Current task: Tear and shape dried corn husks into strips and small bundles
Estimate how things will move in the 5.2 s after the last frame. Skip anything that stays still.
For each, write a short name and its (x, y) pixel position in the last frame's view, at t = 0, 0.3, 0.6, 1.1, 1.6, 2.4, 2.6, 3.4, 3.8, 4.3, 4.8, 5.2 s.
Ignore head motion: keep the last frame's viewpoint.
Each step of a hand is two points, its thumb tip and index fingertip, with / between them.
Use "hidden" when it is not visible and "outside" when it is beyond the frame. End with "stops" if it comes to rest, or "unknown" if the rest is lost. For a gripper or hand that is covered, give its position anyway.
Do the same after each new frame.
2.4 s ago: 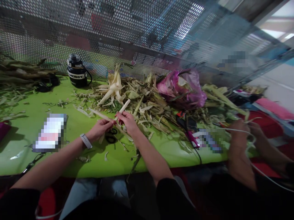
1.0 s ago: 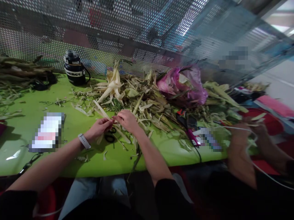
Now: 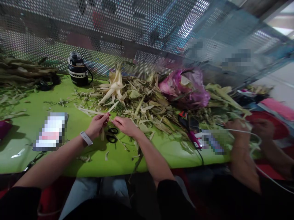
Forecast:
bundle of pale corn husk strips: (107, 116) (108, 115) (108, 116) (115, 121) (116, 123) (117, 124) (116, 123) (115, 120) (118, 124) (119, 124) (114, 123) (115, 124)
left hand: (111, 114)/(110, 117) (110, 112)/(111, 115) (111, 114)/(111, 116) (117, 120)/(114, 125) (119, 124)/(117, 125) (117, 121)/(117, 127) (116, 120)/(116, 123) (114, 118)/(115, 122) (120, 125)/(118, 131) (120, 128)/(116, 135) (116, 121)/(115, 126) (118, 124)/(114, 128)
right hand: (112, 122)/(114, 125) (114, 120)/(116, 124) (112, 124)/(114, 127) (117, 112)/(117, 117) (118, 112)/(122, 105) (117, 114)/(114, 116) (115, 116)/(117, 121) (116, 115)/(120, 120) (116, 115)/(114, 118) (117, 114)/(116, 118) (119, 122)/(120, 126) (120, 121)/(121, 123)

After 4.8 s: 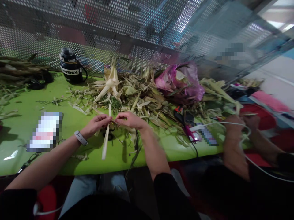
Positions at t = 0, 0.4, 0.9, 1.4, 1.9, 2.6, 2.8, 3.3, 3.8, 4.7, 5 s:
bundle of pale corn husk strips: (110, 120) (111, 121) (104, 114) (103, 113) (106, 113) (105, 112) (105, 113) (109, 115) (109, 114) (105, 112) (103, 109)
left hand: (112, 118)/(111, 123) (114, 121)/(110, 126) (106, 112)/(107, 114) (105, 114)/(104, 110) (106, 114)/(106, 114) (106, 114)/(105, 114) (106, 114)/(106, 114) (109, 120)/(112, 119) (110, 118)/(110, 115) (107, 113)/(105, 111) (104, 111)/(102, 110)
right hand: (115, 119)/(116, 123) (115, 119)/(117, 121) (105, 126)/(112, 128) (109, 123)/(108, 121) (114, 113)/(112, 111) (113, 116)/(108, 111) (109, 122)/(103, 119) (111, 115)/(112, 116) (109, 115)/(110, 117) (109, 118)/(105, 117) (110, 118)/(104, 115)

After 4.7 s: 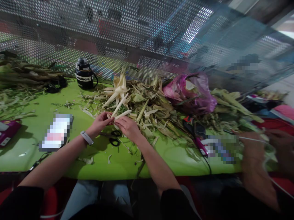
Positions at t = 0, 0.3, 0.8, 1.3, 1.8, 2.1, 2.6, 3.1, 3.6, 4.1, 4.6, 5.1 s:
bundle of pale corn husk strips: (113, 117) (112, 114) (107, 114) (115, 121) (118, 121) (117, 121) (115, 120) (115, 120) (117, 121) (117, 121) (117, 122) (119, 124)
left hand: (115, 119)/(113, 116) (113, 116)/(111, 115) (109, 112)/(107, 113) (115, 121)/(114, 120) (116, 122)/(117, 121) (118, 122)/(116, 123) (115, 120)/(111, 119) (116, 122)/(112, 120) (119, 124)/(114, 121) (119, 125)/(114, 121) (120, 127)/(114, 122) (121, 127)/(115, 123)
right hand: (117, 123)/(113, 122) (117, 123)/(112, 120) (117, 125)/(114, 121) (119, 121)/(118, 120) (121, 118)/(121, 117) (122, 116)/(123, 113) (127, 117)/(123, 114) (116, 123)/(117, 121) (118, 123)/(120, 124) (119, 123)/(119, 119) (118, 124)/(119, 120) (121, 124)/(121, 121)

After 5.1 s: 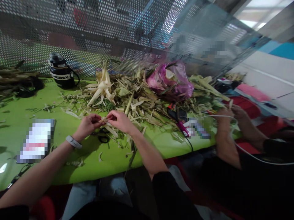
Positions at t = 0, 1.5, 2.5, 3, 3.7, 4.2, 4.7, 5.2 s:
bundle of pale corn husk strips: (105, 122) (111, 133) (105, 123) (107, 125) (98, 118) (104, 128) (105, 130) (100, 122)
left hand: (107, 125)/(101, 121) (111, 134)/(115, 131) (106, 121)/(104, 126) (107, 124)/(106, 130) (102, 117)/(100, 123) (106, 125)/(108, 131) (111, 133)/(105, 139) (100, 115)/(101, 124)
right hand: (107, 121)/(107, 119) (109, 111)/(109, 113) (105, 114)/(109, 117) (109, 110)/(112, 114) (107, 121)/(110, 123) (111, 115)/(110, 115) (102, 119)/(100, 119) (104, 119)/(108, 123)

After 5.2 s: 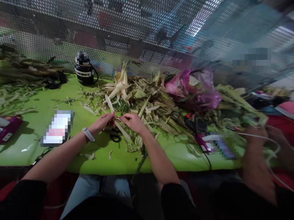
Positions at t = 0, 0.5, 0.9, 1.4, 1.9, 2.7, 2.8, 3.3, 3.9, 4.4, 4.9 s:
bundle of pale corn husk strips: (115, 119) (117, 120) (116, 117) (118, 119) (117, 119) (119, 122) (119, 122) (123, 118) (125, 120) (121, 119) (119, 121)
left hand: (116, 112)/(115, 122) (120, 119)/(118, 122) (117, 114)/(116, 118) (118, 117)/(118, 117) (117, 114)/(115, 119) (122, 125)/(121, 126) (122, 125)/(122, 124) (118, 117)/(117, 114) (118, 114)/(118, 110) (118, 119)/(121, 118) (122, 123)/(122, 124)
right hand: (119, 117)/(122, 122) (122, 115)/(125, 120) (119, 117)/(119, 118) (118, 117)/(117, 116) (117, 120)/(117, 121) (123, 118)/(121, 115) (122, 119)/(120, 117) (120, 122)/(121, 119) (123, 122)/(123, 121) (124, 121)/(120, 113) (123, 120)/(120, 114)

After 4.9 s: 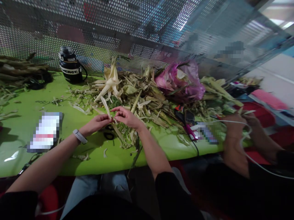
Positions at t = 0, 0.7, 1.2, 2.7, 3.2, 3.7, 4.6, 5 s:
bundle of pale corn husk strips: (112, 120) (110, 118) (111, 120) (109, 117) (105, 112) (102, 110) (109, 112) (109, 112)
left hand: (114, 121)/(115, 122) (111, 118)/(111, 121) (114, 122)/(113, 124) (111, 117)/(112, 119) (104, 111)/(107, 110) (106, 112)/(104, 109) (107, 114)/(109, 109) (109, 115)/(107, 109)
right hand: (115, 118)/(111, 112) (115, 115)/(114, 112) (115, 115)/(115, 114) (116, 110)/(118, 111) (113, 113)/(113, 114) (107, 122)/(107, 122) (112, 112)/(115, 115) (110, 113)/(113, 113)

